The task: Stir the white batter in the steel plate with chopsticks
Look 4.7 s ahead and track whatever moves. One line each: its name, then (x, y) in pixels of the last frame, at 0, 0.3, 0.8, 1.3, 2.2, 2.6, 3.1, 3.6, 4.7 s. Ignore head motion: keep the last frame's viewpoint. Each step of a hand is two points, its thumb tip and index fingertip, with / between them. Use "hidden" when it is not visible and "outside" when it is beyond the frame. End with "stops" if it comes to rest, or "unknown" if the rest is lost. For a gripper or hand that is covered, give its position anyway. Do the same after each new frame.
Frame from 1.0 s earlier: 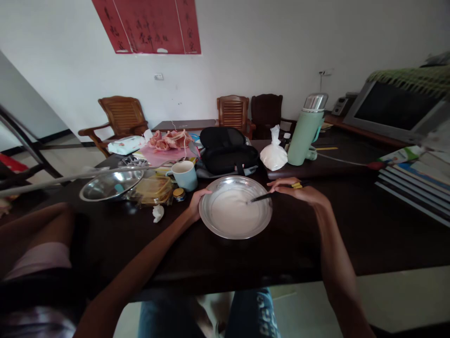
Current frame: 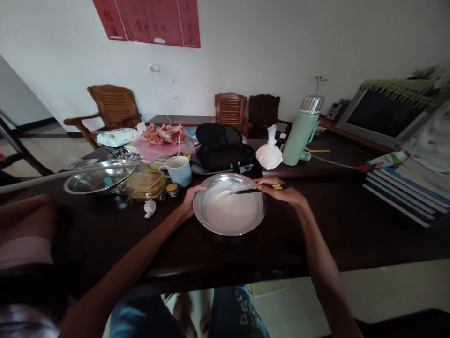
black chopsticks with gold bands: (257, 190) (251, 195) (269, 194) (251, 202) (264, 190) (267, 193) (250, 204) (266, 189) (266, 198)

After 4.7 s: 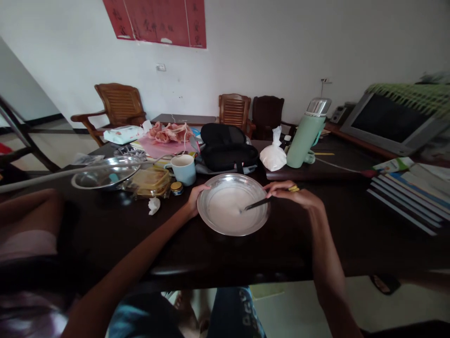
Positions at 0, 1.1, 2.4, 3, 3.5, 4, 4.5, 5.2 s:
black chopsticks with gold bands: (269, 199) (268, 203) (274, 194) (255, 195) (270, 190) (269, 198) (255, 202) (258, 204)

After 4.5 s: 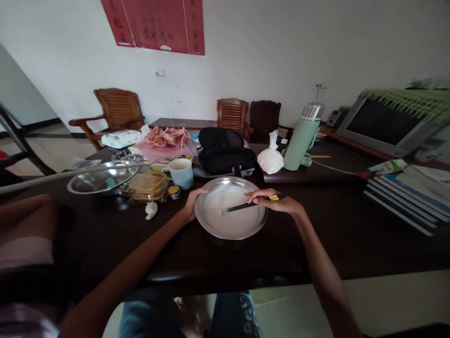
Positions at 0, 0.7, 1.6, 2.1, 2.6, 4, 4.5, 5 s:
black chopsticks with gold bands: (253, 204) (257, 206) (257, 195) (266, 195) (265, 203) (271, 196) (264, 199) (255, 202)
right hand: (261, 198)/(255, 202) (262, 199)/(257, 204) (260, 196)/(255, 200) (263, 193)/(258, 196) (263, 196)/(260, 201) (269, 190)/(267, 196) (265, 192)/(262, 197) (259, 195)/(255, 199)

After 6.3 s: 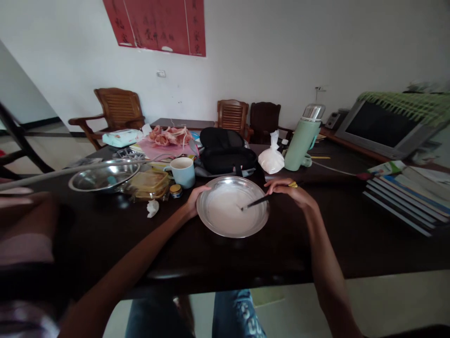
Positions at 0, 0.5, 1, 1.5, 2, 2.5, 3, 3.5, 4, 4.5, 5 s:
black chopsticks with gold bands: (269, 196) (266, 200) (258, 202) (252, 198) (267, 191) (268, 197) (257, 204) (255, 196) (265, 194) (270, 197) (261, 204)
right hand: (268, 188)/(266, 194) (264, 192)/(263, 197) (262, 195)/(260, 200) (260, 192)/(257, 197) (267, 187)/(265, 191) (266, 190)/(264, 196) (261, 196)/(259, 201) (259, 194)/(257, 199) (264, 191)/(260, 196) (263, 191)/(262, 194) (261, 195)/(260, 198)

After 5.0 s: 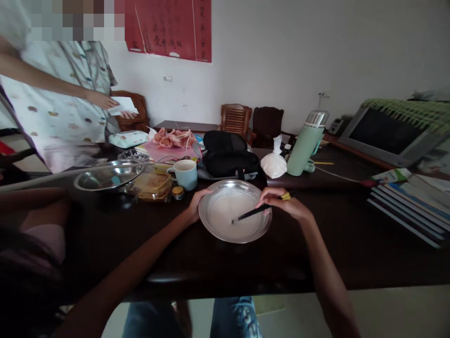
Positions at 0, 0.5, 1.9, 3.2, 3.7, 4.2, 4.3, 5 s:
black chopsticks with gold bands: (264, 207) (258, 203) (269, 206) (257, 203) (266, 197) (269, 201) (257, 204) (265, 205)
right hand: (265, 198)/(263, 202) (261, 201)/(256, 204) (262, 198)/(260, 201) (260, 197)/(259, 201) (262, 194)/(262, 196) (265, 191)/(264, 190) stops

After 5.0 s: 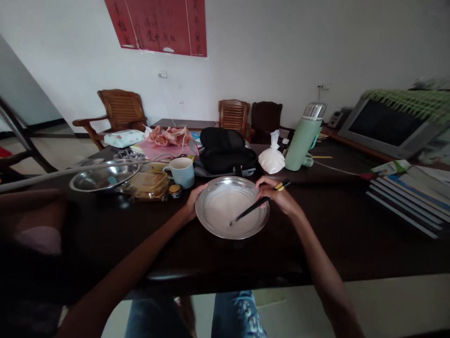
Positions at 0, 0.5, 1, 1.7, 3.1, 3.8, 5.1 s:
black chopsticks with gold bands: (262, 201) (259, 194) (271, 193) (270, 190) (255, 196) (251, 199) (269, 202)
right hand: (261, 191)/(259, 187) (263, 189)/(262, 187) (266, 187)/(265, 184) (263, 180)/(265, 180) (259, 192)/(264, 193) (260, 194)/(264, 197) (264, 199)/(269, 200)

